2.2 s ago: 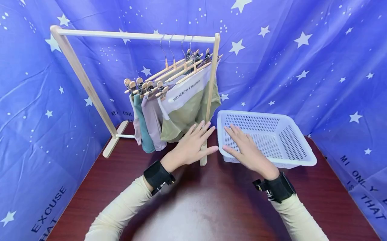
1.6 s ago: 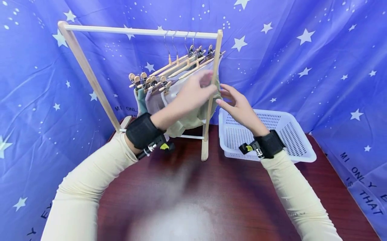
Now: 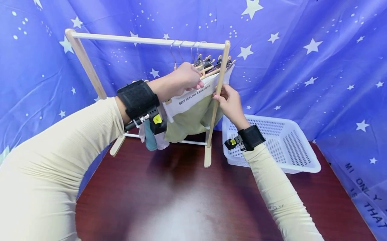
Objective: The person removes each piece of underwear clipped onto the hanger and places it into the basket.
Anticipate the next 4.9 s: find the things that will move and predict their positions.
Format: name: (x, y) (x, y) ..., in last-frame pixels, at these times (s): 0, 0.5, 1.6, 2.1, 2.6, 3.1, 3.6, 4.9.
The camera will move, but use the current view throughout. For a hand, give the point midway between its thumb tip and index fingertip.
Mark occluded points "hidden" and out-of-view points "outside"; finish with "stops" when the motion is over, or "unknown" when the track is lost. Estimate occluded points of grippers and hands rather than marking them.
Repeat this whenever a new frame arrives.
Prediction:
olive green underwear with white waistband: (192, 112) (191, 108) (181, 118) (172, 119) (173, 126) (184, 142) (196, 156) (226, 156)
wooden clip hanger: (203, 77) (201, 70) (186, 76) (174, 76) (168, 84) (178, 111) (188, 131) (213, 130)
left hand: (205, 76) (201, 71) (189, 77) (176, 79) (175, 87) (183, 110) (193, 131) (218, 131)
right hand: (219, 92) (219, 92) (220, 91) (219, 91) (220, 91) (219, 92) (219, 92) (266, 119)

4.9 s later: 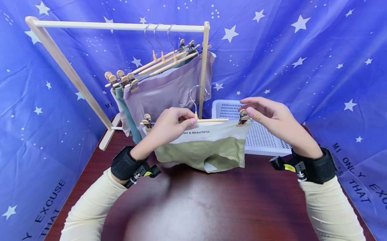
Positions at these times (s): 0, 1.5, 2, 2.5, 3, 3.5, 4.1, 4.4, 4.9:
olive green underwear with white waistband: (203, 147) (203, 150) (203, 150) (203, 150) (204, 151) (205, 153) (204, 155) (195, 170) (193, 172)
wooden clip hanger: (196, 120) (200, 125) (201, 125) (201, 126) (202, 127) (204, 127) (207, 128) stops
left hand: (202, 121) (206, 124) (206, 126) (206, 126) (207, 127) (210, 128) (212, 129) stops
right hand: (250, 106) (246, 121) (246, 122) (245, 122) (246, 122) (249, 122) (253, 122) stops

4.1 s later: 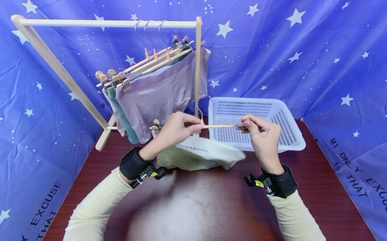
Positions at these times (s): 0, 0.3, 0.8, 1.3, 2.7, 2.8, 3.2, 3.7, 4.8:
olive green underwear with white waistband: (200, 154) (191, 169) (189, 171) (188, 171) (188, 171) (188, 171) (189, 172) (184, 177) (184, 176)
left hand: (207, 127) (208, 127) (208, 128) (205, 136) (207, 130) (207, 130) (208, 129) (212, 131) (212, 130)
right hand: (248, 119) (248, 121) (249, 119) (245, 119) (250, 99) (246, 103) (211, 133) (189, 166) (189, 163)

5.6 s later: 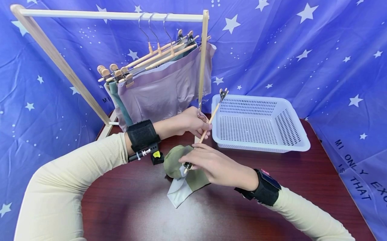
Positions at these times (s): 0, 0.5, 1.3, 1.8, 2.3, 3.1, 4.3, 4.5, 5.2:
wooden clip hanger: (209, 123) (210, 124) (210, 124) (210, 125) (209, 125) (209, 126) (202, 121) (198, 121) (183, 119)
left hand: (216, 129) (217, 129) (218, 130) (218, 130) (218, 131) (217, 131) (210, 126) (207, 124) (192, 122)

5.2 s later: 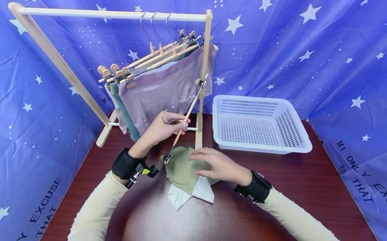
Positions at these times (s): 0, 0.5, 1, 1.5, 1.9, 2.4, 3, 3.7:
olive green underwear with white waistband: (190, 177) (188, 177) (185, 174) (185, 173) (193, 172) (203, 157) (239, 112) (270, 103)
wooden clip hanger: (185, 120) (180, 122) (181, 125) (181, 128) (183, 128) stops
left hand: (194, 123) (188, 126) (189, 128) (190, 131) stops
right hand: (197, 167) (194, 177) (195, 176) (193, 171) (197, 170) (208, 153) (246, 104) (278, 92)

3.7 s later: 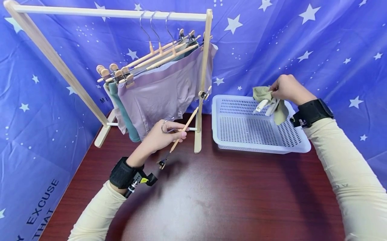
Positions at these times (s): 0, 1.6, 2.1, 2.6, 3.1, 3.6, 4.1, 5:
olive green underwear with white waistband: (270, 103) hidden (262, 127) (266, 127) (271, 129) stops
wooden clip hanger: (184, 129) (186, 132) (186, 132) (185, 130) (184, 123) (184, 110) (164, 96) (76, 50)
left hand: (192, 132) (193, 136) (194, 135) (192, 133) (192, 125) (192, 113) (175, 98) (92, 55)

